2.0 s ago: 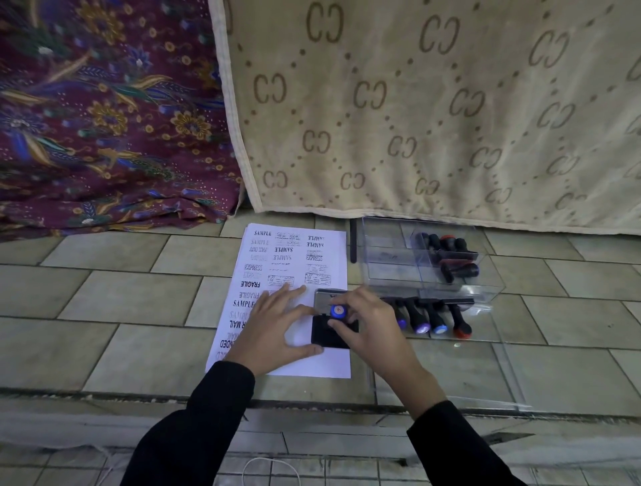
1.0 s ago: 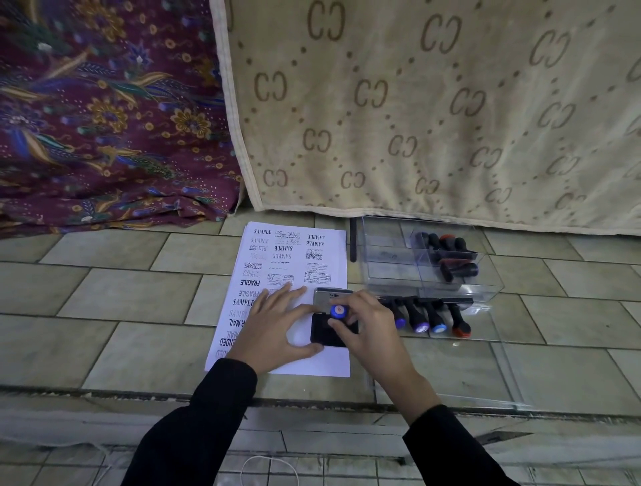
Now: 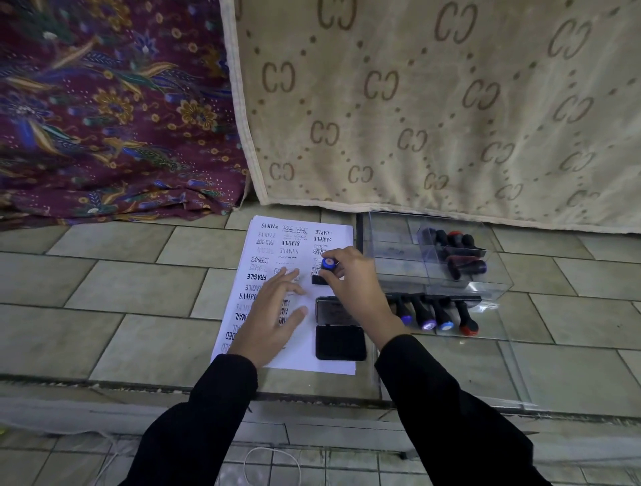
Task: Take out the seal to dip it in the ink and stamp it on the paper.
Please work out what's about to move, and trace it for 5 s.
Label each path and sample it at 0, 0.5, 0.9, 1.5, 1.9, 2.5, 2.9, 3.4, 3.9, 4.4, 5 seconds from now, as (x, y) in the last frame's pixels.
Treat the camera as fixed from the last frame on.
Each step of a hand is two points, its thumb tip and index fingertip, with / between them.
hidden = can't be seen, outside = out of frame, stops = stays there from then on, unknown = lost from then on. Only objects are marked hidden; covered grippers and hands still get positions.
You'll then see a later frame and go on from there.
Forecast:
blue-topped black stamp: (327, 271) (322, 274) (322, 273) (356, 253) (352, 312) (342, 332) (342, 332) (352, 290) (325, 278) (320, 282) (341, 260)
left hand: (303, 304)/(305, 293) (279, 291)/(290, 276) (281, 295)/(293, 289) (280, 296)/(292, 290) (299, 299)/(296, 292) (315, 311)/(311, 296) (318, 315)/(311, 297) (317, 315)/(317, 297) (288, 296)/(298, 284) (282, 297)/(294, 279) (282, 298)/(294, 281)
right hand: (323, 270)/(323, 254) (319, 272)/(317, 258) (320, 271)/(319, 255) (358, 250)/(364, 236) (350, 308)/(355, 298) (338, 333)/(341, 323) (338, 333)/(340, 326) (351, 290)/(355, 277) (325, 273)/(326, 262) (320, 279)/(321, 274) (346, 253)/(349, 245)

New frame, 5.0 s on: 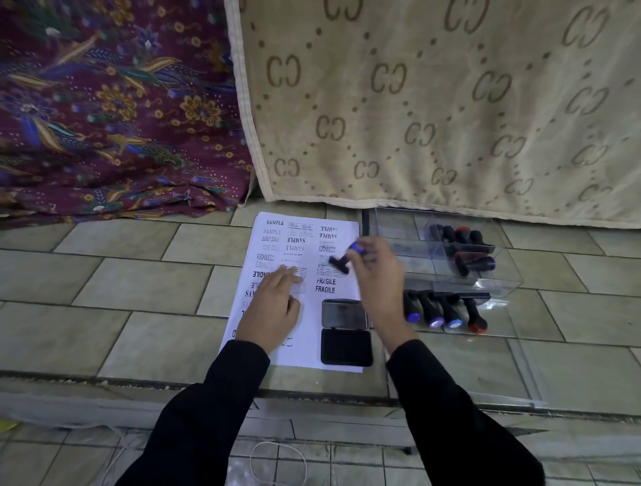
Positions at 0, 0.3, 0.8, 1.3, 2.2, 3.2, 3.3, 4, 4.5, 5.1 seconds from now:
blue-topped black stamp: (348, 257) (391, 235) (495, 290) (510, 322) hidden (497, 323) stops
purple-topped black stamp: (478, 265) (478, 265) (478, 265) (478, 265) (475, 263) (415, 269) (393, 293) (347, 333) (349, 333) (348, 338)
left hand: (288, 295)/(300, 278) (288, 294)/(300, 278) (288, 294)/(300, 278) (288, 294)/(300, 279) (292, 292)/(301, 280) (293, 291)/(303, 280) (293, 292)/(303, 281) (300, 290)/(303, 280) (301, 290)/(302, 280) (317, 300)/(303, 282)
right hand: (353, 250)/(356, 242) (393, 228)/(401, 218) (492, 297)/(499, 285) (501, 331)/(510, 327) (487, 262)/(486, 259) (417, 277)/(420, 253) (397, 298)/(397, 275) (340, 341)/(334, 325) (340, 337)/(342, 323) (340, 344)/(340, 328)

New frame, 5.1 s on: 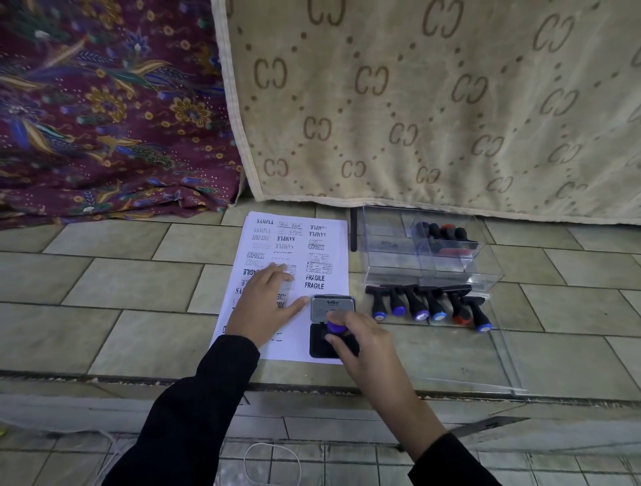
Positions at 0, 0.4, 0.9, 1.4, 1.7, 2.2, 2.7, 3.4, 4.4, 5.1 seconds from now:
purple-topped black stamp: (335, 331) (337, 330) (329, 262) (320, 267) (317, 273) (315, 277) (359, 255) (345, 267) (346, 306) (345, 309)
left hand: (306, 296)/(293, 279) (308, 296)/(292, 278) (287, 288)/(291, 277) (288, 283)/(290, 273) (288, 283)/(290, 272) (287, 282)/(290, 271) (286, 282)/(291, 271) (292, 285)/(291, 273) (285, 272)/(289, 281) (327, 358)/(321, 277)
right hand: (327, 337)/(327, 321) (328, 336)/(329, 322) (323, 263)/(329, 247) (314, 267)/(319, 251) (312, 272)/(316, 257) (313, 278)/(313, 266) (353, 257)/(363, 244) (339, 268)/(346, 252) (337, 312)/(342, 297) (336, 314)/(340, 299)

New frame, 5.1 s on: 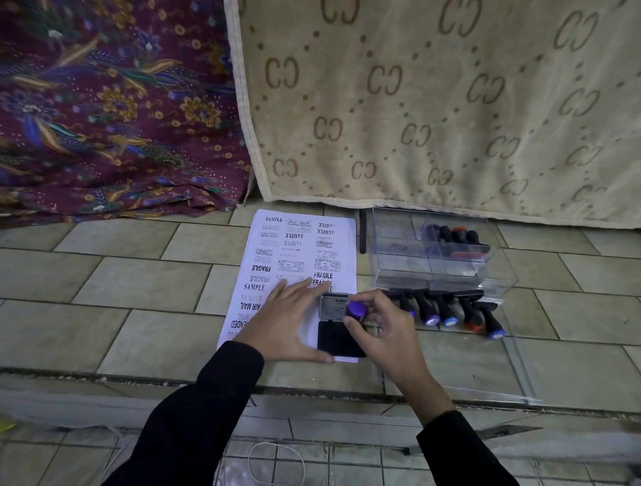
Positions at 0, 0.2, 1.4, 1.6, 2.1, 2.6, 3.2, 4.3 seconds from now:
purple-topped black stamp: (355, 313) (352, 319) (347, 337) (349, 336) (341, 276) (323, 285) (320, 286) (408, 341)
black ink pad with open lid: (342, 324) (341, 331) (342, 335) stops
left hand: (335, 363)/(330, 280) (334, 369)/(333, 284) (333, 376)/(333, 284) (332, 378)/(333, 284) (284, 285)/(295, 264) (282, 297)/(296, 285) stops
right hand: (345, 318)/(350, 303) (343, 323)/(347, 307) (338, 338)/(347, 330) (338, 338)/(346, 326) (333, 276)/(345, 263) (318, 286)/(321, 275) (318, 287)/(319, 277) (402, 353)/(411, 355)

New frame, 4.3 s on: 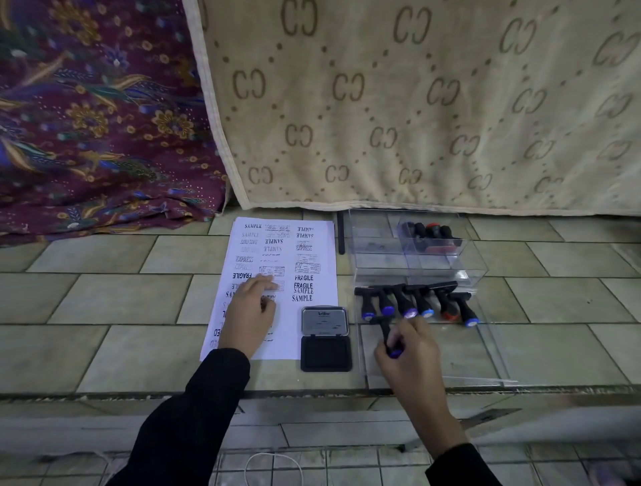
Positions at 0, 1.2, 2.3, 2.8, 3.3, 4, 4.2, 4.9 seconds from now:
purple-topped black stamp: (389, 336) (368, 342) stops
purple-topped black stamp: (409, 230) (411, 230) (402, 229) (329, 335) (324, 342) (338, 298) (317, 293) (302, 296)
left hand: (264, 299)/(278, 289) (266, 297)/(278, 290) (266, 293)/(278, 283) (291, 301)/(285, 289) (299, 293)/(282, 288) (290, 292)/(285, 286) (269, 291)/(283, 284) (266, 292)/(276, 277)
right hand: (383, 347)/(390, 348) (421, 225)/(419, 222) (399, 224)/(410, 210) (320, 342)/(323, 321) (317, 346)/(321, 333) (330, 300)/(337, 282) (309, 293)/(314, 279) (298, 297)/(297, 284)

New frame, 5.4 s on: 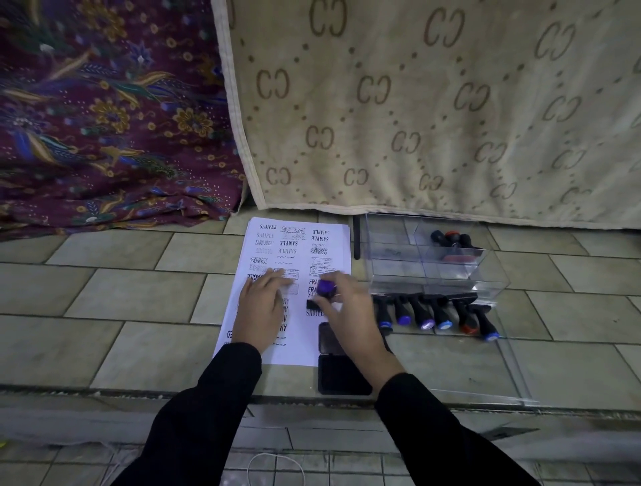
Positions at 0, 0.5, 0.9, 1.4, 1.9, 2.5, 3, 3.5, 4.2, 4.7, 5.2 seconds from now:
purple-topped black stamp: (322, 296) (378, 290) (368, 316) (348, 354) (344, 354) (321, 297) (317, 299) (316, 298) (431, 306) (410, 347) (409, 351)
left hand: (272, 291)/(292, 280) (271, 281)/(287, 273) (273, 297)/(288, 290) (279, 307)/(288, 299) (295, 309)/(288, 301) (270, 312)/(288, 297) stops
right hand: (317, 295)/(322, 279) (372, 286)/(387, 271) (361, 316)/(372, 297) (339, 355)/(346, 340) (335, 357)/(339, 344) (313, 297)/(319, 286) (313, 301)/(315, 290) (314, 298)/(314, 288) (420, 305)/(435, 303) (402, 352)/(409, 354) (417, 311)/(423, 318)

